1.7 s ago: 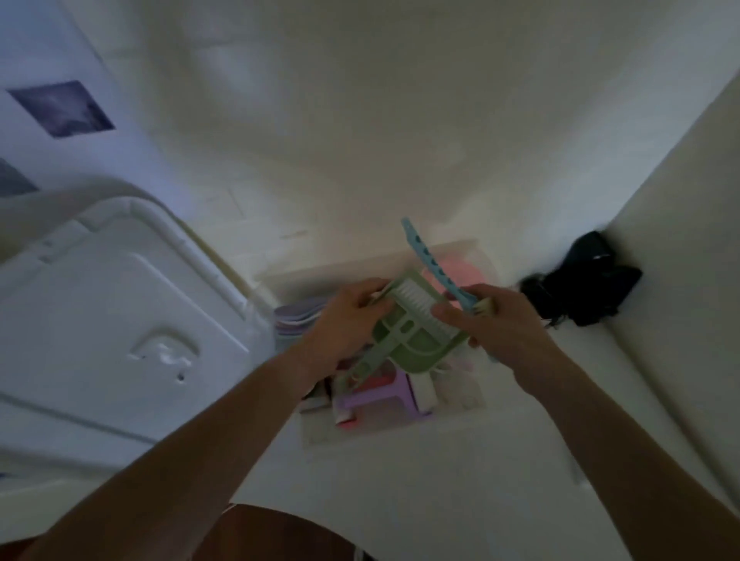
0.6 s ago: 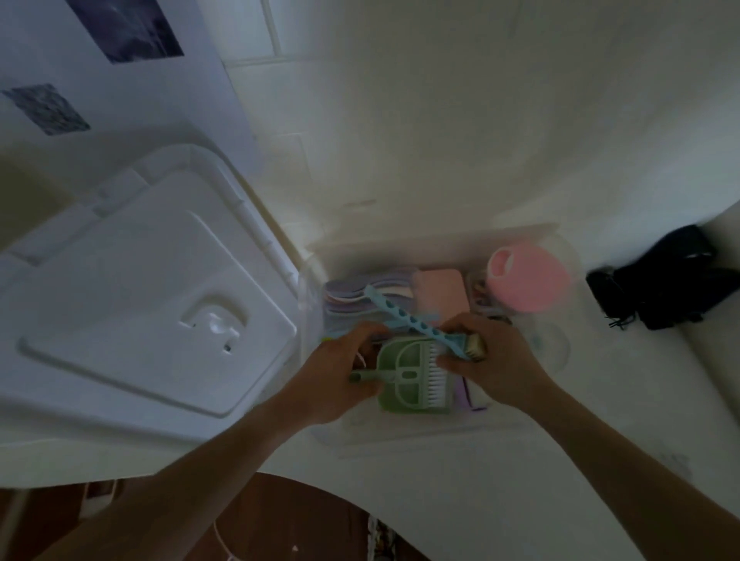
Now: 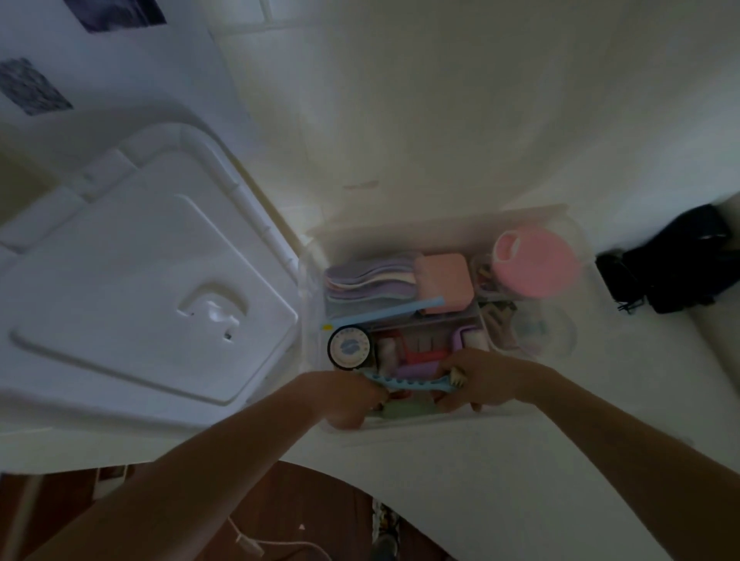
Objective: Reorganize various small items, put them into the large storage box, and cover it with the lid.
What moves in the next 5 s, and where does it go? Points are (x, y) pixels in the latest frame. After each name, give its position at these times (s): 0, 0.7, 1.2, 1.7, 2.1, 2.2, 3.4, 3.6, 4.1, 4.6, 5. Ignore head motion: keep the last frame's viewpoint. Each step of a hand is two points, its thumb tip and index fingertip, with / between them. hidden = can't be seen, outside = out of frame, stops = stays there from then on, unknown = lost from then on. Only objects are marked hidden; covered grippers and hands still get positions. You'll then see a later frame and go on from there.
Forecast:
blue long-handled brush: (414, 383) (509, 338) (520, 394) (511, 394) (495, 394) stops
white wavy lattice holder: (686, 458) (686, 458) (686, 458) (686, 458) (686, 458) (686, 458) (684, 463) (712, 460) (694, 318) (476, 365) (486, 357)
left hand: (353, 410)/(373, 402) (363, 402)/(366, 394) (459, 394)/(457, 399) (458, 392)/(450, 404) (456, 392)/(452, 396) (452, 393)/(454, 392) (667, 466)/(644, 458) (678, 450)/(665, 432) (633, 314)/(631, 278) (460, 370)/(445, 360) (477, 362)/(461, 359)
right hand: (439, 406)/(434, 394) (567, 358)/(541, 341) (537, 376)/(526, 374) (565, 378)/(555, 369) (519, 394)/(525, 389) (515, 396)/(518, 386) (686, 470)/(684, 458) (721, 466)/(725, 457) (713, 312)/(716, 304) (491, 367)/(497, 347) (523, 362)/(558, 324)

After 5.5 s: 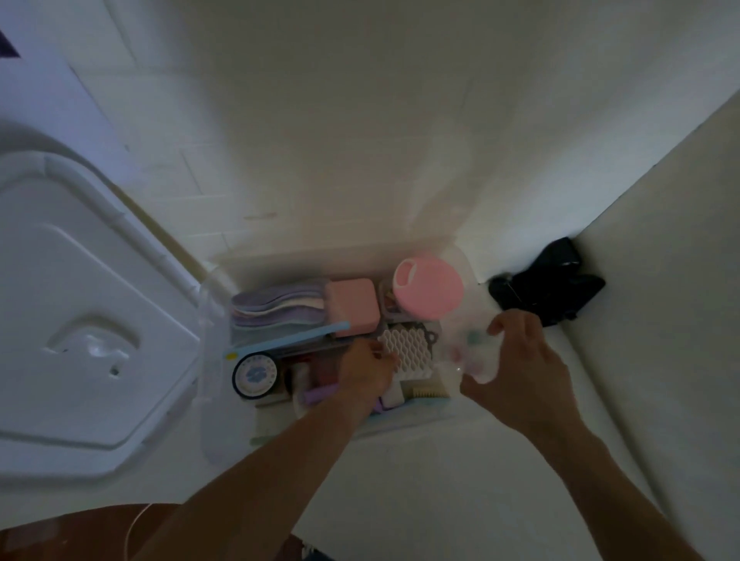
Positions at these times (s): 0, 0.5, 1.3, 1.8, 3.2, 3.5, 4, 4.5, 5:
white wavy lattice holder: (407, 350) (433, 345) stops
small clear round container: (476, 345) (517, 343) (480, 361) (429, 374) (367, 293) (355, 291) (348, 295) (409, 352) (409, 352)
large clear storage box: (343, 352) (343, 352) (343, 352) (343, 352) (343, 352) (343, 352) (343, 352) (349, 358) (391, 416)
left hand: (395, 355)/(383, 352) (418, 347)/(409, 335) (413, 357)/(406, 353) (373, 398)/(368, 405) (309, 351)/(322, 313) (287, 333)/(298, 324) (284, 341)/(304, 306) (213, 406)/(199, 343) (235, 424)/(240, 361)
right hand: (465, 382)/(494, 337) (500, 377)/(538, 334) (468, 396)/(491, 345) (420, 399)/(454, 352) (352, 326)/(380, 269) (353, 324)/(367, 277) (356, 331)/(364, 283) (482, 368)/(490, 324) (547, 480)/(546, 422)

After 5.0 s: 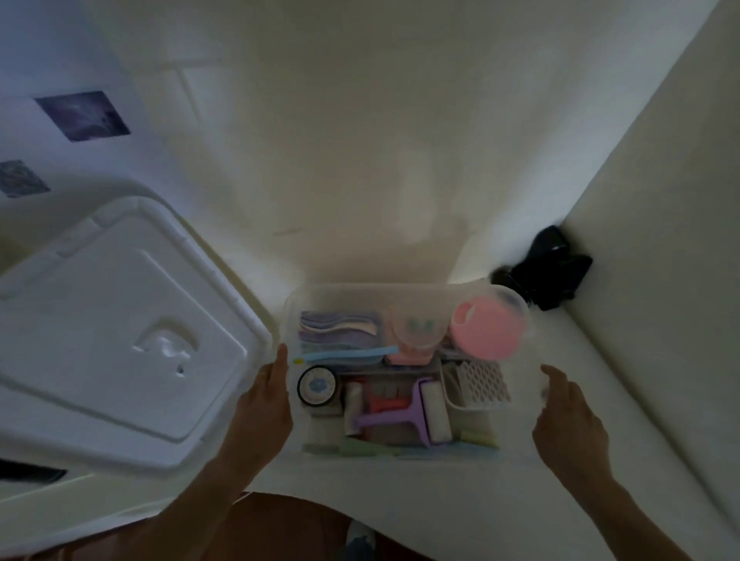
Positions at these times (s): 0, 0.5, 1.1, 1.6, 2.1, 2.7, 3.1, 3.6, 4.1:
white box lid with gray handle: (127, 338) (127, 338) (168, 350) (319, 341) (402, 351) (414, 368) (411, 375) (409, 375) (410, 363)
left hand: (281, 402)/(280, 348) (276, 369)/(266, 336) (14, 312)/(30, 300) (253, 304)/(266, 285) (313, 334)/(303, 307) (304, 355)/(288, 325) (303, 350)/(285, 319) (301, 355)/(284, 328) (386, 395)/(375, 345)
right hand: (551, 421)/(544, 372) (500, 386)/(507, 338) (62, 276)/(109, 245) (362, 265)/(368, 271) (524, 317)/(522, 302) (537, 350)/(542, 328) (540, 357)/(546, 332) (538, 356)/(545, 327) (425, 390)/(436, 346)

